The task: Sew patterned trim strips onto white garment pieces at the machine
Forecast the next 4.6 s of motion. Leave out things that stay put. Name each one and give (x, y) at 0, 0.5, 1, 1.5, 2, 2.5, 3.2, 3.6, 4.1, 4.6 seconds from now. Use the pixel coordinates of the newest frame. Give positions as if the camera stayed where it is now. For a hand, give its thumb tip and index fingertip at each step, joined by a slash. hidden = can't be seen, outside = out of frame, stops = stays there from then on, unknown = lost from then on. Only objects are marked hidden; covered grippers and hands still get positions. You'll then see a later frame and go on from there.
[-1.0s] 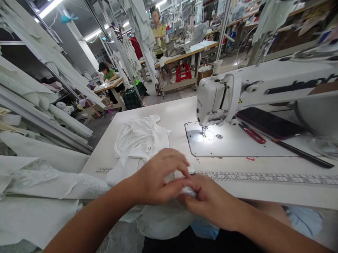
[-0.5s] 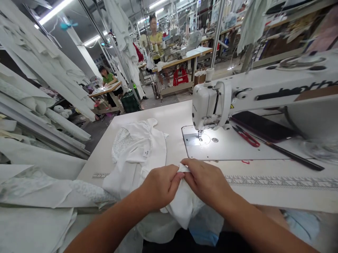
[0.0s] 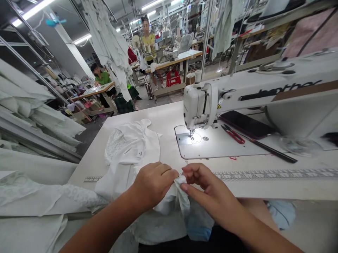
white garment with patterned trim: (138, 169) (140, 168) (138, 170) (130, 165) (145, 155) (145, 141) (153, 137) (151, 138) stops
left hand: (170, 175)/(177, 177) (183, 185)/(184, 192) (169, 189)/(177, 188) (151, 174)/(137, 159) (148, 172)/(157, 157) (185, 133)/(186, 133) (190, 147)/(192, 151) (191, 145)/(193, 150) (192, 146)/(195, 149) (187, 146)/(191, 149)
right hand: (184, 183)/(183, 173) (184, 187)/(183, 182) (173, 185)/(158, 175) (130, 119)/(126, 116) (196, 171)/(186, 166) (207, 155)/(202, 142) (200, 153)/(195, 146) (202, 154)/(196, 142) (204, 155)/(195, 142) (203, 150)/(197, 144)

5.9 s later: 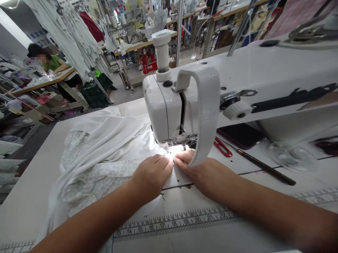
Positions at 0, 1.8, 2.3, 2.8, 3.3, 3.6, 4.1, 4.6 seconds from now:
white garment with patterned trim: (103, 162) (101, 150) (98, 153) (103, 163) (107, 169) (104, 166) (107, 164) (105, 159)
left hand: (166, 168)/(173, 166) (158, 157)/(161, 160) (160, 155)/(166, 151) (152, 199)/(159, 206) (160, 158)/(162, 159) (163, 163)/(169, 162) (162, 162)/(170, 159) (163, 160)/(169, 156)
right hand: (187, 166)/(174, 168) (189, 158)/(184, 163) (188, 150)/(187, 159) (184, 175)/(167, 167) (178, 178)/(160, 168) (185, 183)/(167, 171) (189, 187)/(168, 170) (187, 182)/(165, 166)

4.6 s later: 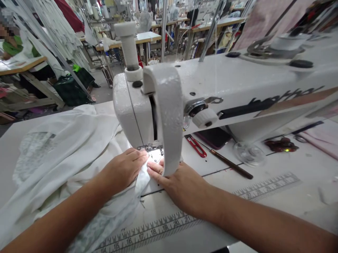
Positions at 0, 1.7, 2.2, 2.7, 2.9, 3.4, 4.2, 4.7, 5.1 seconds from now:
white garment with patterned trim: (74, 169) outside outside outside outside outside outside (76, 250) (64, 240)
left hand: (143, 165)/(149, 160) outside outside outside outside outside outside (85, 173)/(88, 160) (154, 177)/(152, 174)

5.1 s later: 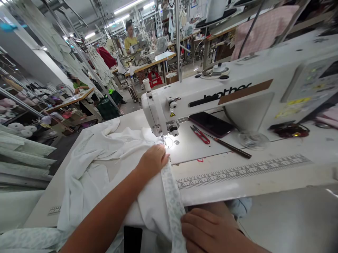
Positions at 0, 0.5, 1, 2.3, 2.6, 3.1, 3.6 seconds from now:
white garment with patterned trim: (119, 179) (120, 179) (118, 169) (117, 166) (118, 163) (122, 154) (118, 156)
left hand: (168, 155)/(167, 154) (164, 153)/(166, 153) (161, 147)/(163, 145) (174, 175)/(175, 165) (167, 160)/(169, 156) (159, 143)/(160, 146) (157, 139)/(156, 140)

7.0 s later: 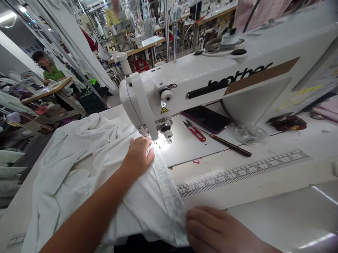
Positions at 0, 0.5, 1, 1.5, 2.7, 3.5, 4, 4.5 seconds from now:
white garment with patterned trim: (103, 176) (105, 178) (99, 165) (105, 126) (85, 121) (63, 169) (59, 235) hidden
left hand: (150, 148)/(152, 145) (167, 174)/(160, 153) (159, 165)/(154, 152) (161, 169)/(162, 171) (149, 144)/(150, 148) (119, 142)/(111, 135) (96, 167)/(94, 164) unknown
right hand: (191, 235)/(182, 235) (186, 232)/(182, 232) (194, 220)/(181, 218) (178, 184)/(169, 181) (161, 148)/(157, 149) (162, 157)/(160, 153) unknown

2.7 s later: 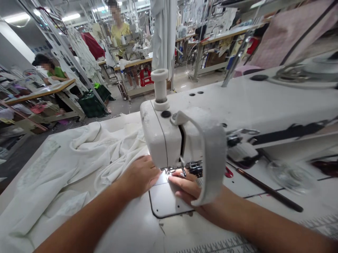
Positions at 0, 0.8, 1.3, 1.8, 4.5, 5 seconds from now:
white garment with patterned trim: (79, 172) (40, 213) outside hidden hidden hidden
left hand: (159, 173)/(159, 177) (122, 166)/(111, 154) (88, 204)/(85, 197) unknown
right hand: (180, 189)/(172, 183) (178, 198)/(173, 188) unknown

